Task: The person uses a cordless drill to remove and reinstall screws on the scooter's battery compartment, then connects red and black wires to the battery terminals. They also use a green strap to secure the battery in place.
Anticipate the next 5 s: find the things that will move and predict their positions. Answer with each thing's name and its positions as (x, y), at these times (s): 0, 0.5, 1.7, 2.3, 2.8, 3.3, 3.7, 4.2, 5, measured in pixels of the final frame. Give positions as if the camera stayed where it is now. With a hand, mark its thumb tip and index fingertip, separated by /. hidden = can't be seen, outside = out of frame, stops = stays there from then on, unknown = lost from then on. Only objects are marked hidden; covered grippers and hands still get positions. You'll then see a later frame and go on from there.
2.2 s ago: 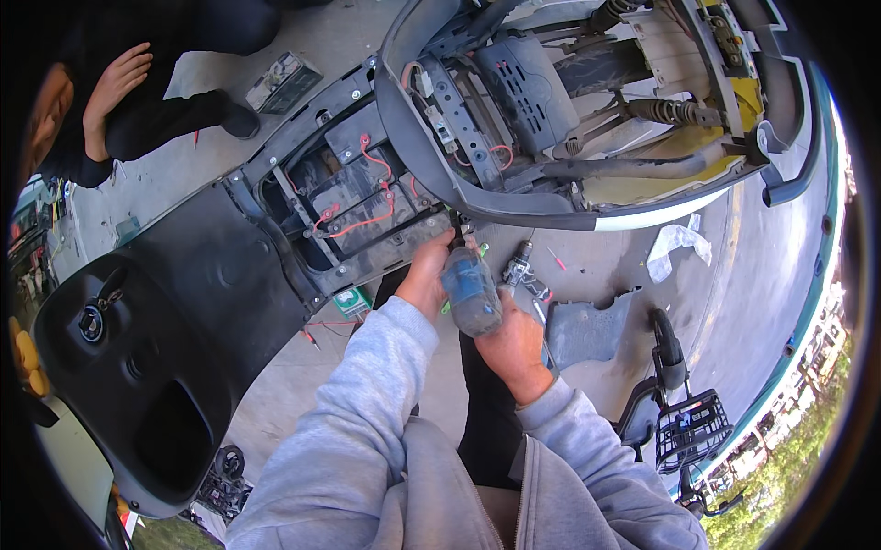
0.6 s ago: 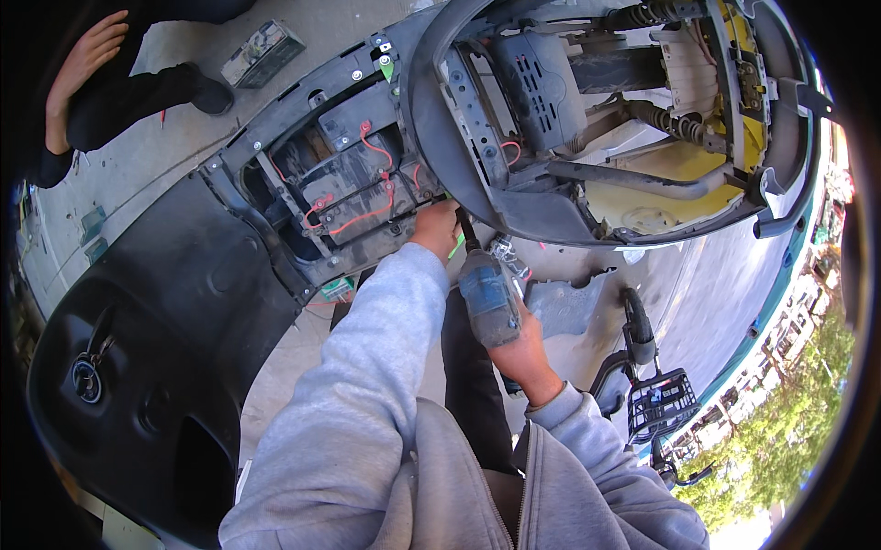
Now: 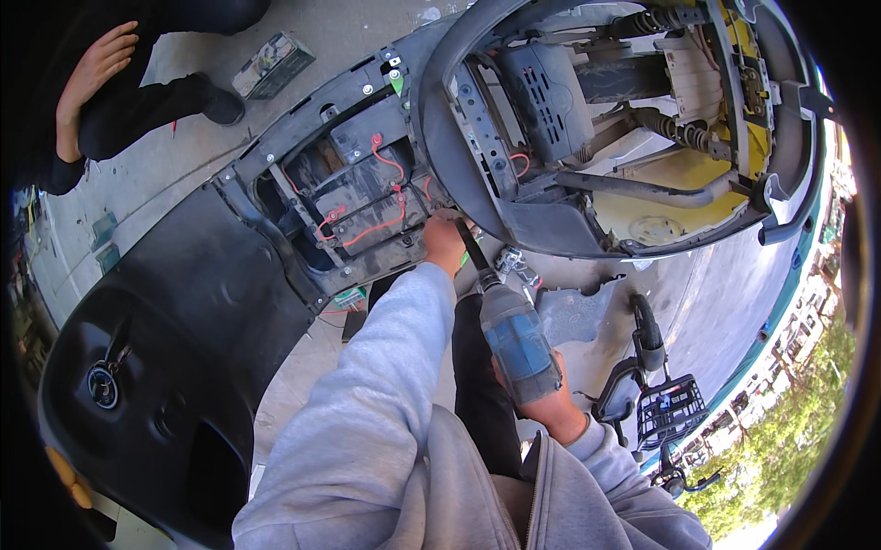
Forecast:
blue cordless impact wrench: (518, 341) (371, 203) (357, 109) (348, 120) (387, 245) (499, 329) (539, 275) (530, 262) (539, 259)
left hand: (473, 215)/(467, 220) (333, 153)/(363, 159) (379, 75)/(386, 88) (378, 90)/(379, 70) (367, 88)/(365, 81) (384, 153)/(389, 168) (385, 131)/(393, 134) (380, 132)/(387, 134) (405, 129)/(414, 147)
right hand: (493, 369)/(503, 339) (360, 249)/(399, 216) (329, 142)/(374, 137) (325, 149)/(368, 140) (372, 282)/(401, 237) (505, 341)/(513, 320) (551, 288)/(555, 270) (543, 272)/(545, 252) (496, 283)/(497, 270)

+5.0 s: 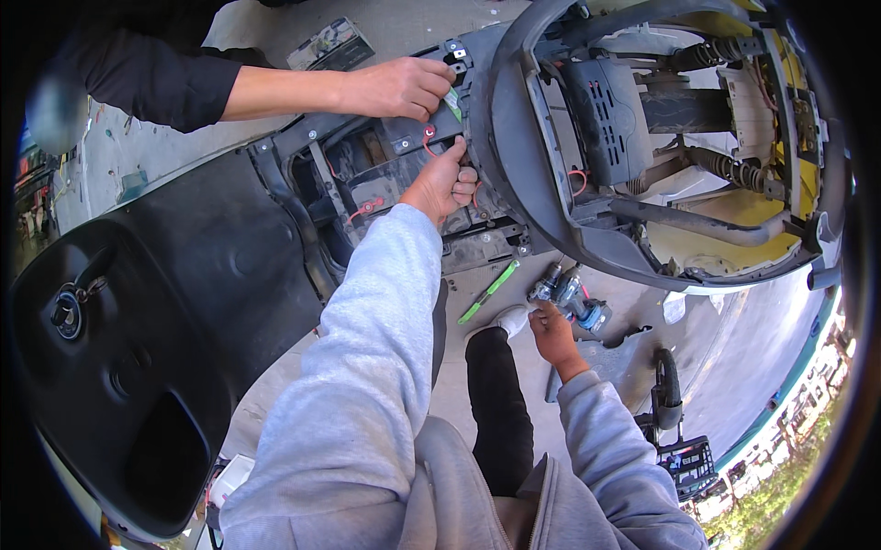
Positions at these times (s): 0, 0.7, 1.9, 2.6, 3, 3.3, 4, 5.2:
green battery strap: (452, 104) (455, 118) (367, 192) (508, 324) (524, 301) (508, 282) stops
left hand: (462, 137)/(470, 157) (446, 138)/(451, 102) (340, 184)/(330, 168) (498, 265)/(477, 281) (477, 297)/(479, 298) (499, 317)/(502, 313) (423, 235)/(427, 222) (450, 138)/(437, 102)
right hand: (530, 318)/(533, 304) (501, 282)/(505, 268) (420, 219)/(419, 211) (510, 366)/(524, 356) (518, 324)/(520, 318) (514, 320)/(504, 321) (505, 293)/(504, 288) (489, 265)/(492, 255)

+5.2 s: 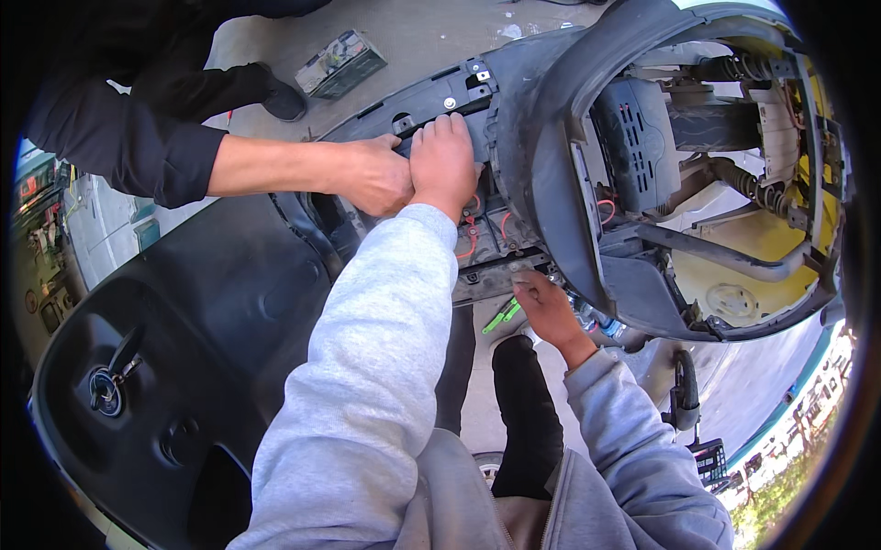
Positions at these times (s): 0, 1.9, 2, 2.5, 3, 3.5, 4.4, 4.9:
silver and black cordless drill: (568, 299) (568, 299) (568, 299) (568, 299) (556, 330) (538, 366) (482, 247) (431, 224)
left hand: (475, 163)/(460, 126) (362, 206)/(368, 181) (361, 206)/(369, 181) (390, 217)/(392, 189) (404, 221)/(412, 189) (417, 229)/(426, 191) (427, 247)/(434, 200) (442, 218)/(455, 207)
right hand: (516, 290)/(518, 279) (580, 305)/(594, 288) (578, 304)/(590, 289) (564, 313)/(565, 310) (554, 353)/(565, 345) (505, 379)/(523, 354) (476, 285)/(504, 263) (448, 273)/(482, 252)

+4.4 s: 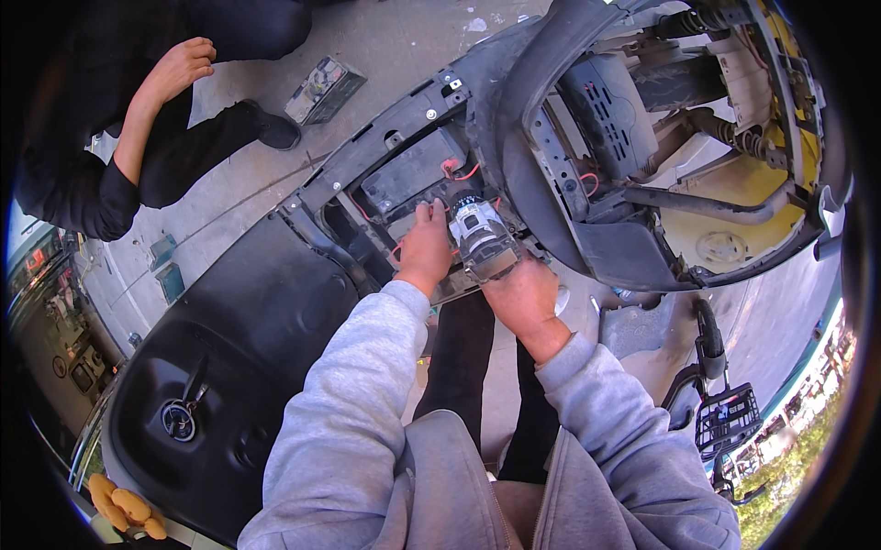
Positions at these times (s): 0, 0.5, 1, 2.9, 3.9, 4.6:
silver and black cordless drill: (480, 238) (434, 230) (433, 218) (573, 299) (604, 309) (604, 309)
long red battery wire: (471, 172) (471, 172) (471, 172) (462, 210) (488, 203) (488, 203)
left hand: (436, 244)/(435, 201) (444, 216)/(454, 204) (444, 179)/(433, 160) (403, 205)/(406, 196) (413, 228)/(409, 218) (434, 271)/(438, 261)
right hand: (484, 270)/(504, 247) (455, 265)/(482, 241) (440, 251)/(469, 239) (584, 313)/(587, 300) (539, 305)/(536, 288) (449, 269)/(444, 257)

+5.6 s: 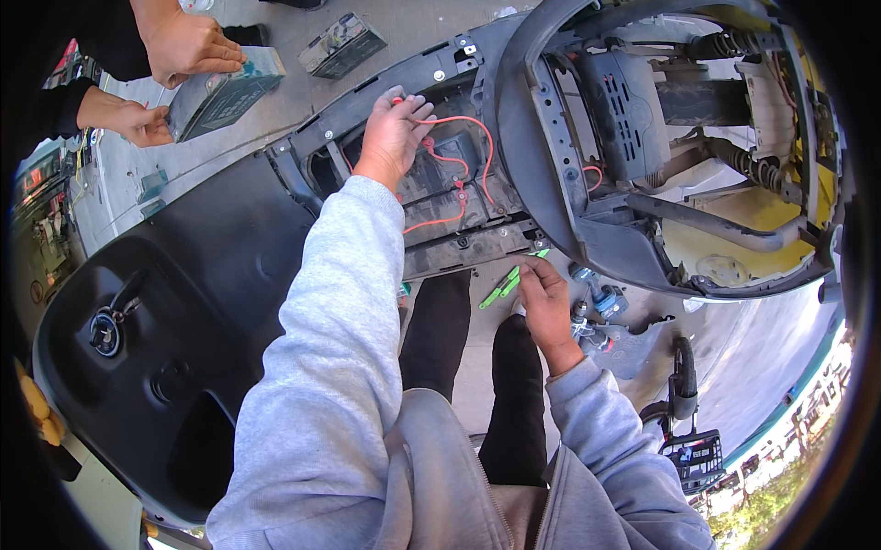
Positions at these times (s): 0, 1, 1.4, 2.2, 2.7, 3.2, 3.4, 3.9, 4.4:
brown battery with warning label: hidden (391, 334) (391, 331) (392, 333) (447, 375) (418, 396) (340, 293) (343, 165) (376, 149)
left hand: (412, 94)/(403, 87) (400, 366)/(369, 351) (402, 350)/(379, 343) (400, 356)/(379, 351) (431, 389)/(424, 373) (373, 393)/(350, 368) (301, 316)/(278, 272) (311, 202)/(303, 153) (358, 190)/(346, 139)
right hand: (521, 269)/(511, 265) (487, 382)/(483, 383) (466, 401)/(464, 402) (389, 344)/(384, 338) (463, 376)/(455, 365) (457, 377)/(436, 356) (400, 279)/(366, 234) (391, 179)/(374, 138) (417, 152)/(409, 121)

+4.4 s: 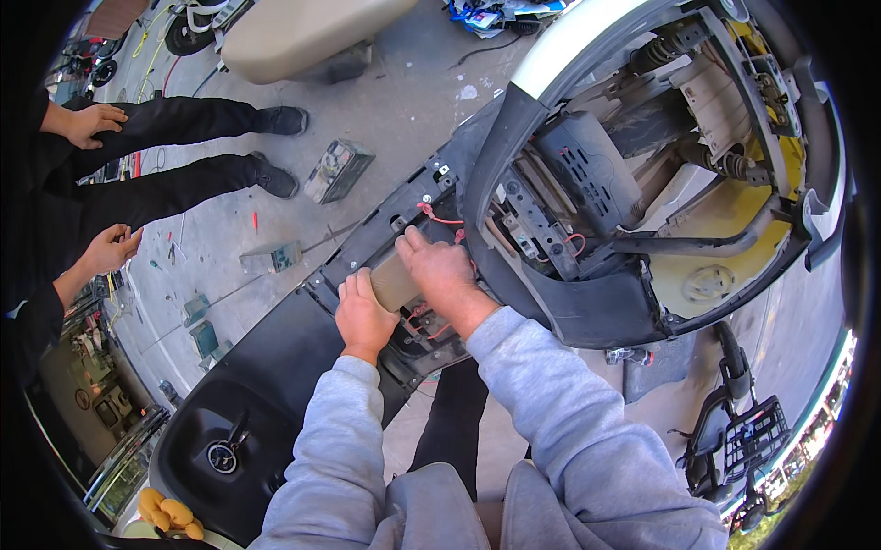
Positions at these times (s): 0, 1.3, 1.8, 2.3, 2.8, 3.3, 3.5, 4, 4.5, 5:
brown battery with warning label: (395, 279) (400, 259) stops
long red battery wire: (447, 220) (447, 220) (447, 237) (481, 226) (468, 230) (475, 241) (465, 240) (457, 238) stops
short red jumper wire: hidden hidden (461, 247) (465, 241) hidden hidden hidden (461, 265) stops
left hand: (390, 307)/(369, 270) (406, 291)/(373, 251) (415, 249)/(416, 235) (425, 261)/(422, 246) (455, 275)/(454, 285) (445, 256)/(442, 250) (446, 264)/(436, 252) (440, 255)/(436, 247) stops
right hand: (428, 268)/(414, 245) (436, 265)/(428, 246) (470, 255)/(468, 222) (471, 266)/(481, 260) (451, 254)/(451, 246) (455, 258)/(458, 255) (454, 256)/(454, 250) (487, 307)/(483, 302) (515, 315)/(513, 310) (509, 303)/(508, 298)

